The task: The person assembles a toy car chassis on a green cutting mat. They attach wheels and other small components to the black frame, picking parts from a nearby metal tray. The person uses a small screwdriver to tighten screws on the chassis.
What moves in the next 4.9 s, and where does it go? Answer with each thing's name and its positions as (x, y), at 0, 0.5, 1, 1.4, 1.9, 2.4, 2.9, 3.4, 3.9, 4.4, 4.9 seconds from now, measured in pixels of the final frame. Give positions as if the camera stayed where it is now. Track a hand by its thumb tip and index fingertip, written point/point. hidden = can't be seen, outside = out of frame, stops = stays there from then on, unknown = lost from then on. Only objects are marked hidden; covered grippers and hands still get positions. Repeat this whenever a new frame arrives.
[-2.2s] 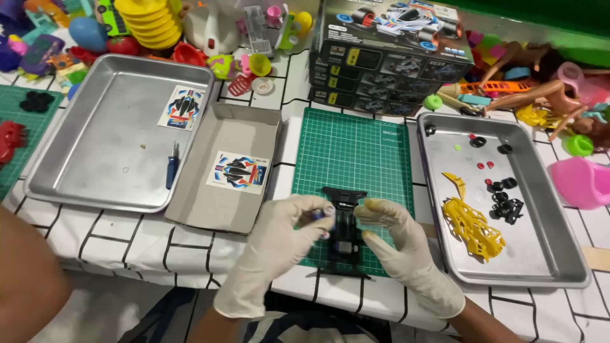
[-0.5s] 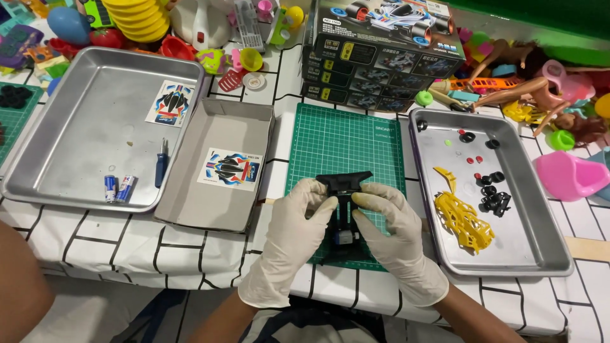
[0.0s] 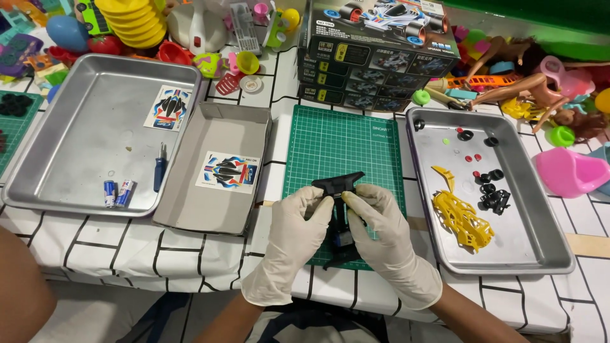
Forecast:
black toy car chassis: (340, 219) (341, 217) (340, 215) (343, 211) (343, 220) (345, 218) (350, 204) (351, 193) (353, 189) (331, 214) (339, 219)
left hand: (331, 201)/(333, 198) (334, 201)/(334, 196) (331, 197)/(332, 189) (330, 198)/(329, 191) (336, 202)/(338, 197) (340, 201)/(337, 192) (347, 198)/(346, 185) (337, 202)/(340, 189) (341, 199)/(346, 185) (323, 206)/(320, 195) (334, 217)/(320, 200)
right hand: (352, 207)/(347, 192) (349, 203)/(347, 188) (351, 204)/(340, 191) (357, 199)/(373, 172) (347, 201)/(350, 173) (348, 201)/(354, 169) (347, 202)/(353, 191) (356, 194)/(368, 170) (365, 196)/(361, 183) (376, 208)/(372, 198) (366, 202)/(373, 188)

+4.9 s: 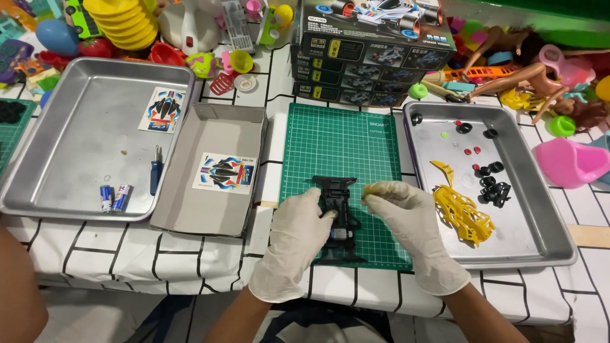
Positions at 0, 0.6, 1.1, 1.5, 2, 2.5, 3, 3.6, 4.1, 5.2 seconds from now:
black toy car chassis: (336, 218) (337, 228) (344, 233) (341, 234) (344, 234) (338, 230) (335, 235) (330, 240) (330, 240) (325, 242)
left hand: (332, 215)/(318, 198) (333, 221)/(334, 199) (338, 213)/(335, 214) (333, 210)/(335, 212) (339, 218)/(336, 208) (330, 208)/(334, 212) (323, 212)/(325, 220) (319, 216)/(321, 218) (319, 216)/(320, 224) (314, 222)/(303, 209)
right hand: (364, 200)/(371, 186) (347, 209)/(356, 196) (343, 213)/(349, 208) (337, 216)/(342, 204) (348, 209)/(348, 206) (344, 217)/(346, 205) (355, 213)/(351, 199) (443, 195)/(466, 156) (498, 196)/(495, 183) (508, 192)/(504, 170)

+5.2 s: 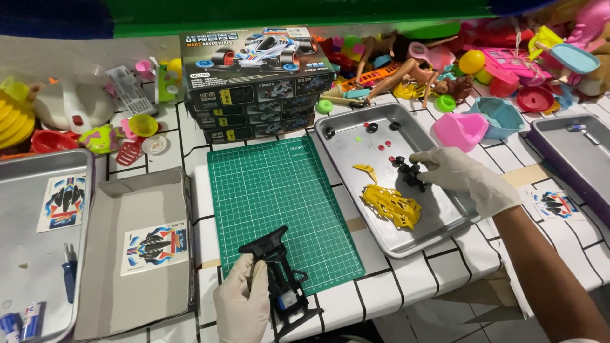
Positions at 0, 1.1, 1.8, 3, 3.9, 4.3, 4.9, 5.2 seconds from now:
black toy car chassis: (280, 280) (280, 278) (281, 280) (294, 278) stops
yellow car body shell: (392, 206) (392, 206) (414, 214) stops
left hand: (262, 265)/(250, 254) (262, 267)/(252, 255) (263, 267)/(255, 255) (278, 260)/(272, 249) (279, 261)/(268, 248) (278, 260)/(266, 290) (275, 261)/(271, 249) (283, 263)/(278, 252)
right hand: (420, 175)/(412, 157) (405, 152)/(396, 145) (387, 194)/(379, 183) (305, 241)/(303, 234) (297, 251)/(294, 243) (305, 248)/(301, 249) (319, 241)/(317, 222) (298, 255)/(292, 223)

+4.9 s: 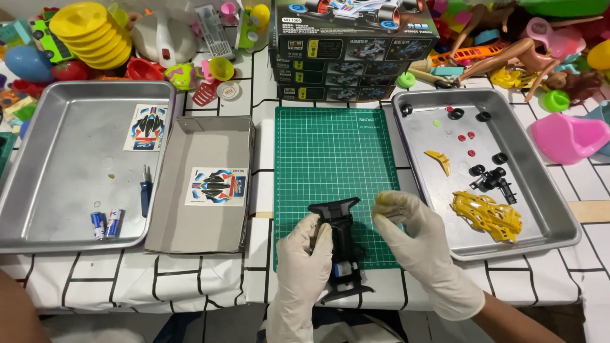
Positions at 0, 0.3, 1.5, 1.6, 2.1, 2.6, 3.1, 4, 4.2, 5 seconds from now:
left hand: (327, 228)/(323, 215) (335, 231)/(331, 220) (324, 231)/(308, 215) (323, 230)/(308, 216) (321, 232)/(314, 217) (321, 233)/(316, 217) (322, 232)/(313, 217) (322, 233)/(313, 213) (322, 233)/(310, 213) (321, 232)/(317, 214)
right hand: (378, 219)/(380, 200) (355, 228)/(351, 194) (434, 183)/(433, 156) (466, 171)/(466, 150) (493, 179)/(488, 162) (527, 171)/(514, 162) (513, 190)/(509, 167) (524, 188)/(515, 188) (507, 192)/(504, 179) (527, 195)/(500, 191)

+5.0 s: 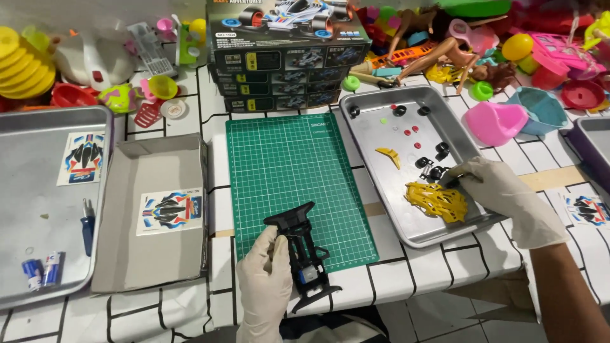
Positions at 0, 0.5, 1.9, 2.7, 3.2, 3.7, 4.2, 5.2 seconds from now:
black toy car chassis: (303, 254) (304, 254) (307, 255) (306, 257) (304, 259) (303, 257) (307, 258) (296, 242)
small black gear cover: (448, 178) (447, 173) (324, 223) (295, 230) (293, 234) (299, 237) (305, 239) (288, 221)
left hand: (283, 242)/(278, 225) (287, 244)/(275, 228) (290, 243)/(285, 226) (276, 252)/(286, 233) (288, 242)/(293, 246) (288, 246)/(288, 241) (294, 244)/(294, 249) (280, 240)/(289, 236)
right hand: (467, 179)/(446, 179) (445, 182)/(449, 171) (329, 226)/(324, 210) (307, 232)/(295, 223) (308, 233)/(296, 225) (312, 240)/(311, 236) (313, 240)/(323, 239) (424, 221)/(391, 126)

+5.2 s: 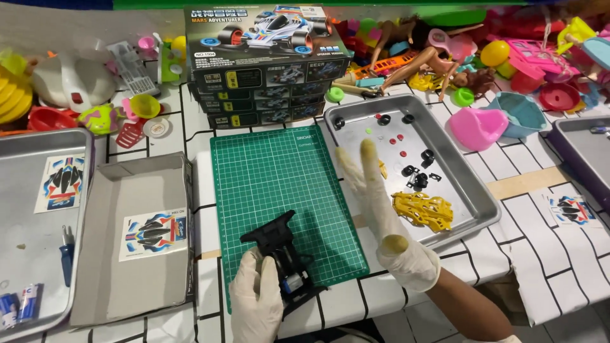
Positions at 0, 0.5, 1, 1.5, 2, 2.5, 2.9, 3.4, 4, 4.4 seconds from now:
black toy car chassis: (285, 261) (287, 258) (289, 259) (289, 258) (286, 253) (285, 248) (286, 249) stops
small black gear cover: (275, 240) (278, 238) (279, 238) (282, 235) (279, 229) (276, 224) (278, 226) (281, 225) stops
black slotted battery clip: (418, 181) (418, 181) (420, 173) (385, 179) (378, 203) (375, 213) (367, 199) (284, 246) (279, 251) (278, 254)
left hand: (268, 260)/(277, 255) (273, 262)/(278, 239) (274, 261)/(278, 238) (279, 271)/(276, 233) (276, 263)/(268, 231) (276, 266)/(267, 226) (277, 264)/(274, 233) (279, 264)/(278, 233) stops
right hand: (405, 243)/(370, 145) (420, 168)/(419, 159) (416, 179)/(420, 158) (399, 188)/(386, 167) (389, 205)/(381, 194) (387, 214)/(380, 210) (390, 198)/(375, 183) (306, 243)/(295, 229) (302, 242)/(292, 240) (301, 241)/(289, 241)

